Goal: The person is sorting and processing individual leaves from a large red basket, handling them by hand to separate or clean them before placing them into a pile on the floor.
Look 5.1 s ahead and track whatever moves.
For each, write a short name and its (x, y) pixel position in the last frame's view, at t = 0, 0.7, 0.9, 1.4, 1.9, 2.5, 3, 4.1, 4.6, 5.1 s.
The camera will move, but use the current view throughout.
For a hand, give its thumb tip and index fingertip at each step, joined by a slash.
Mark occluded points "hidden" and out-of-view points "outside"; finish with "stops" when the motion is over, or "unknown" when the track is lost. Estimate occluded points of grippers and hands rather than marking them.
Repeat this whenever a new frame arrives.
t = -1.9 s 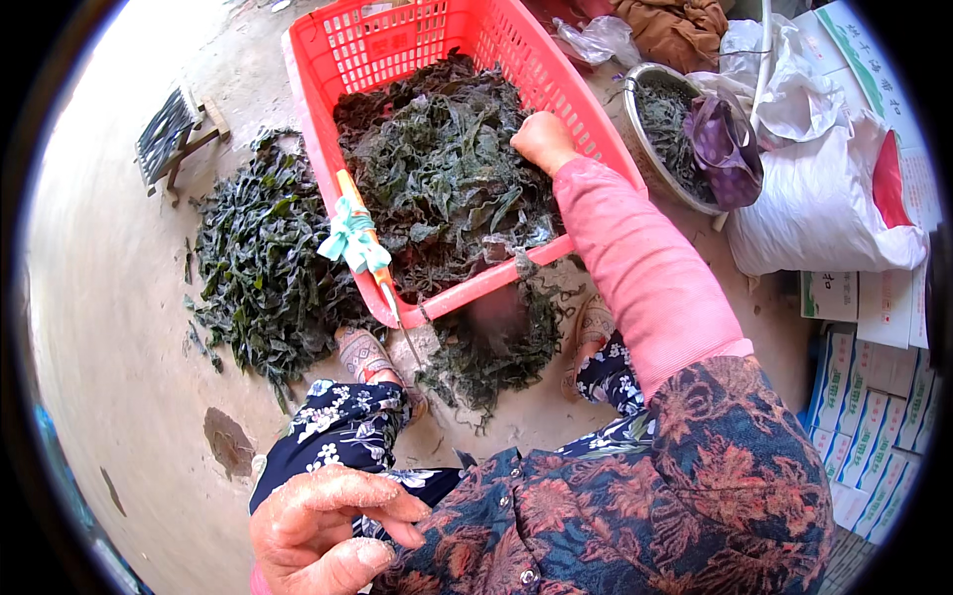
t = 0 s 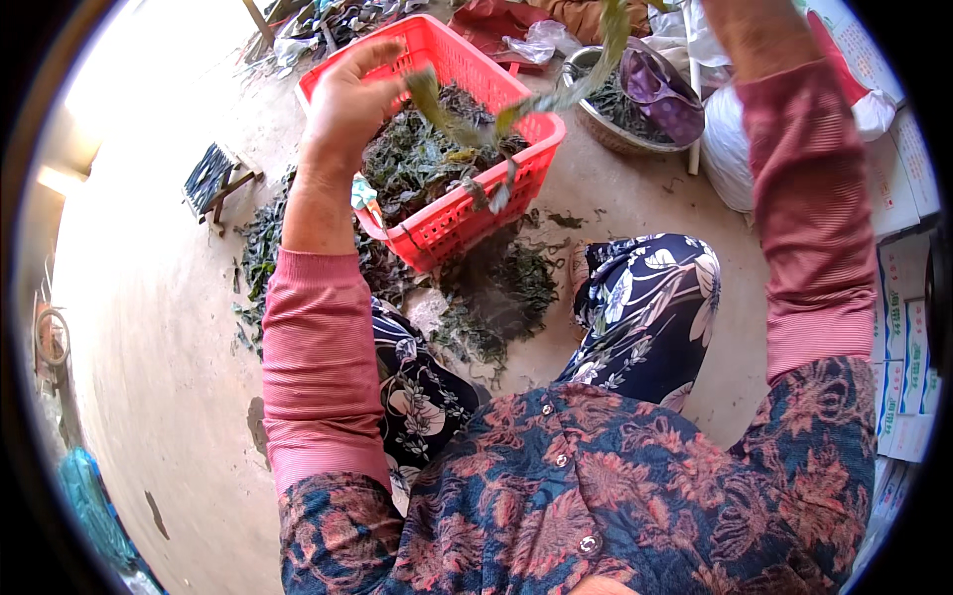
long kelp strip: (499, 122) (423, 173) (458, 182) (457, 182) (451, 195) (411, 189) (426, 192) (462, 208) (462, 229) (404, 225)
left hand: (392, 65)/(395, 50) (403, 145)/(416, 141) (437, 177)/(453, 173) (414, 167)/(422, 179) (384, 147)/(455, 155) (378, 140)/(400, 122) (366, 142)/(388, 126) (446, 216)/(441, 190) (456, 230)/(464, 228) (333, 227)/(341, 227)

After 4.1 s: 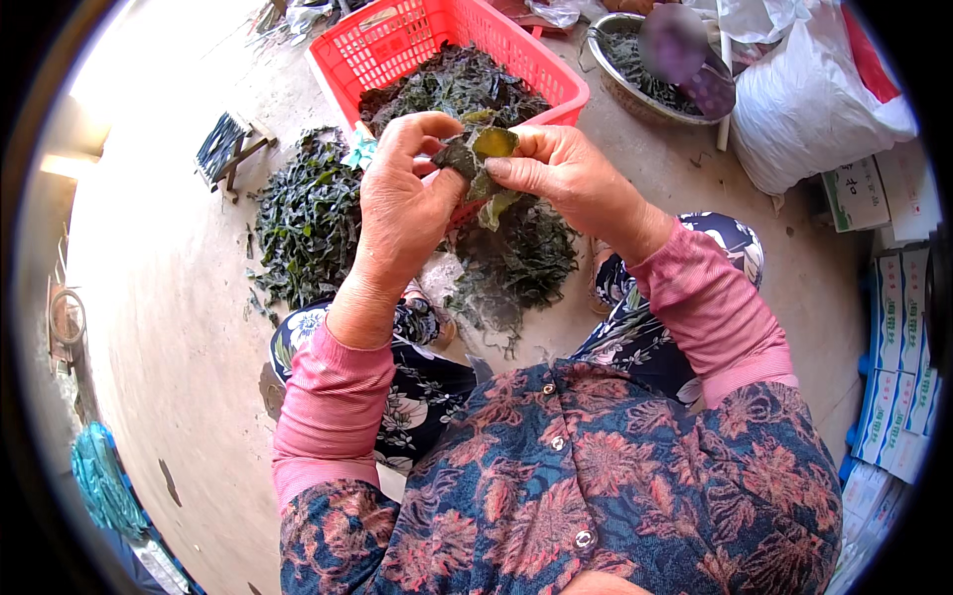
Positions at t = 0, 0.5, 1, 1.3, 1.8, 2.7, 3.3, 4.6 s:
long kelp strip: (479, 159) (478, 183) (418, 179) (391, 188) (482, 184) (416, 128) (452, 129) (412, 167)
left hand: (461, 167)/(457, 139) (471, 182)/(482, 181) (341, 180)/(350, 181) (321, 204)/(325, 203) (309, 217)/(312, 225) (377, 79)/(415, 75) (423, 108)/(439, 117) (345, 168)/(349, 163)
right hand: (489, 164)/(480, 173) (479, 191)/(491, 198) (469, 172)/(486, 175) (428, 177)/(433, 172) (479, 183)/(479, 183) (446, 163)/(436, 138) (481, 103)/(463, 98) (444, 175)/(460, 177)

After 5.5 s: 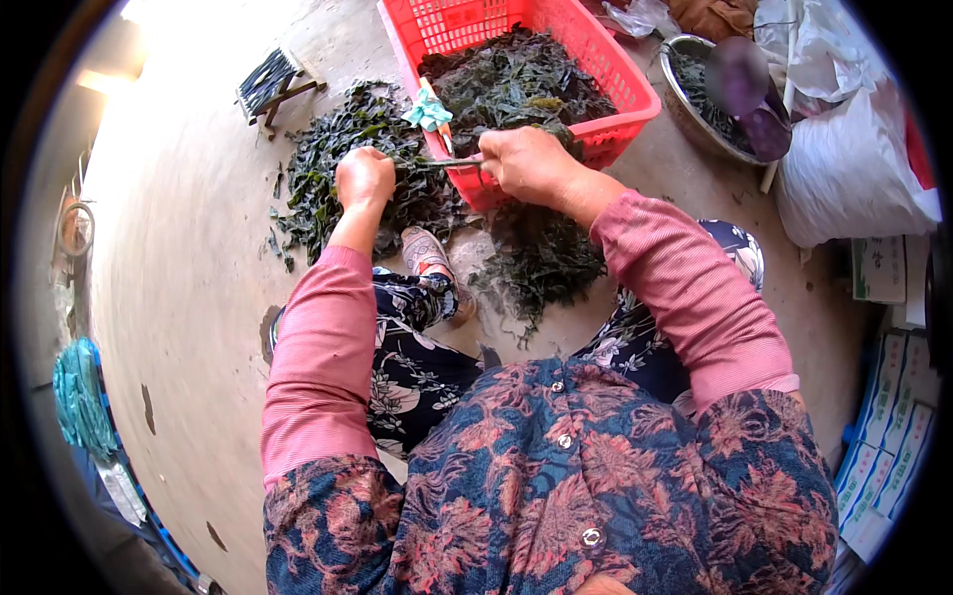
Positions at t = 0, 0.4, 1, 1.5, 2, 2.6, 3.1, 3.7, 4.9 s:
long kelp strip: (451, 162) (453, 177) (483, 181) (479, 184) (515, 92) (559, 101) (542, 123) (521, 149) (464, 161)
left hand: (380, 163)/(386, 162) (386, 176)/(389, 179) (343, 185)/(345, 185) (456, 112)/(502, 122) (488, 28)/(540, 42) (537, 92)/(549, 109) (508, 116)/(507, 107) (515, 133)/(532, 137) (441, 180)/(433, 164)
right hand: (495, 164)/(493, 165) (501, 190)/(485, 184) (502, 184)/(498, 181) (504, 215)/(485, 210) (522, 154)/(506, 153) (579, 93)/(565, 79) (562, 127)/(548, 136) (524, 164)/(528, 177) (488, 151)/(488, 146)

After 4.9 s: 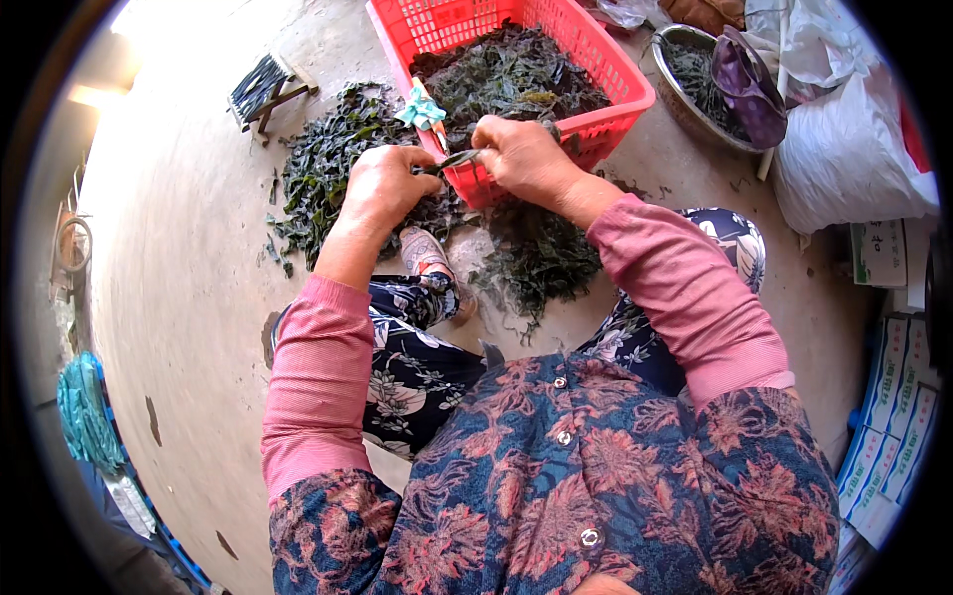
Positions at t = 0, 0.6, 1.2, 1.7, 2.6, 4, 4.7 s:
long kelp strip: (459, 159) (500, 172) (479, 117) (499, 85) (532, 116) (516, 159) (521, 124)
left hand: (436, 180)/(428, 164) (383, 190)/(376, 162) (431, 50)/(467, 52) (448, 26)/(482, 31) (502, 97)/(494, 90) (374, 143)/(365, 139) (460, 86)/(492, 88)
right hand: (483, 148)/(482, 144) (485, 163)/(485, 159) (543, 192)/(529, 174) (540, 142)/(528, 138) (542, 113)/(529, 127) (491, 114)/(496, 121) (587, 121)/(583, 111)

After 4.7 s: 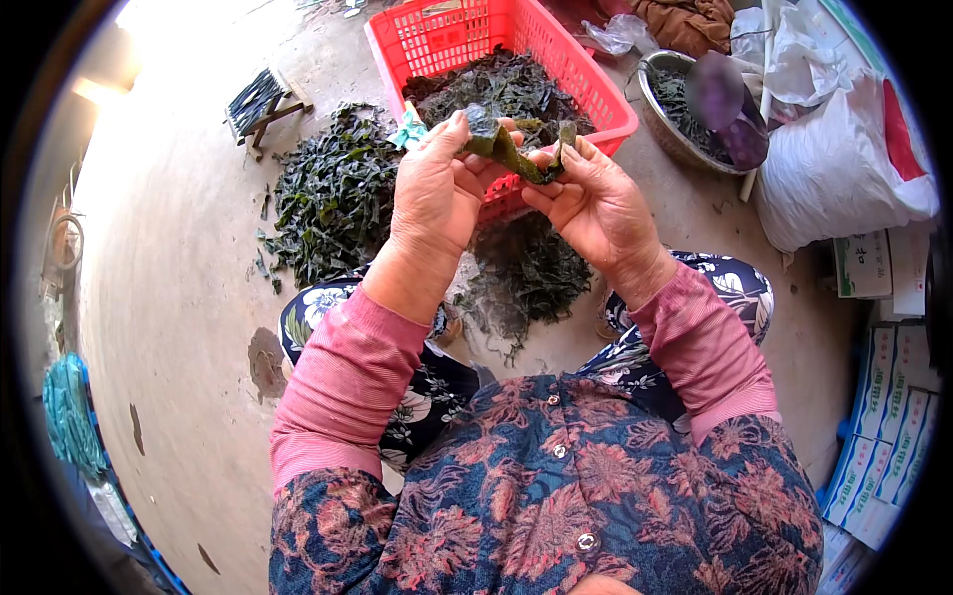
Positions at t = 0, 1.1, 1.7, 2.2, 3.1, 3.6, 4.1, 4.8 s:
long kelp strip: (509, 152) (523, 164) (502, 160) (504, 210) (493, 179) (542, 189) (447, 163) (531, 237)
left hand: (453, 114)/(482, 117) (522, 175)/(529, 170) (501, 158)/(507, 155) (515, 192)/(525, 189) (444, 161)/(444, 138) (521, 198)/(523, 147) (422, 166)/(420, 164) (295, 180)/(300, 161)
right hand: (571, 150)/(568, 140) (530, 166)/(537, 166) (528, 171)/(536, 185) (531, 209)/(549, 204) (538, 195)/(561, 204) (530, 163)/(523, 182) (472, 158)/(470, 158) (539, 224)/(544, 213)

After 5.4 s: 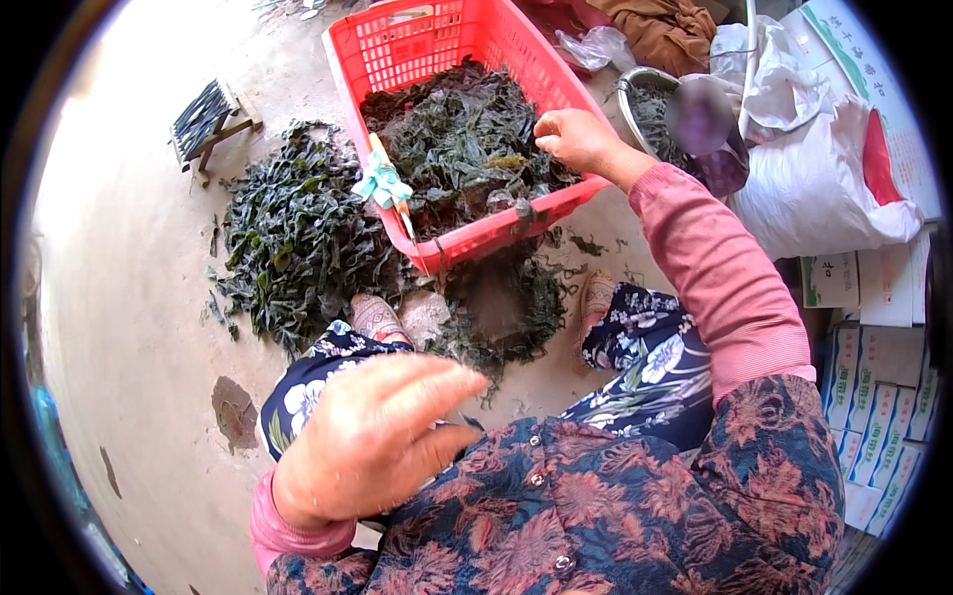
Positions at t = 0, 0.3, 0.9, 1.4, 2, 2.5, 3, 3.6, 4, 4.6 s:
crumpled kelp bunch: hidden hidden (438, 116) (490, 42) (491, 135) hidden hidden hidden hidden hidden
long kelp strip: hidden hidden hidden hidden hidden hidden (435, 114) outside (487, 16) (540, 26)
left hand: (463, 438)/(474, 384) (433, 452)/(439, 392) (393, 375)/(386, 298) (405, 408)/(400, 325) (382, 424)/(372, 344) (366, 374)/(364, 311) (369, 363)/(361, 303) (412, 425)/(403, 362) (409, 389)/(395, 342) (500, 129)/(493, 116)
right hand: (537, 142)/(536, 137) (495, 112)/(503, 107) (439, 126)/(442, 111) (532, 15)/(522, 4) (528, 108)/(517, 100) (431, 103)/(431, 83) (433, 113)/(433, 107) unknown

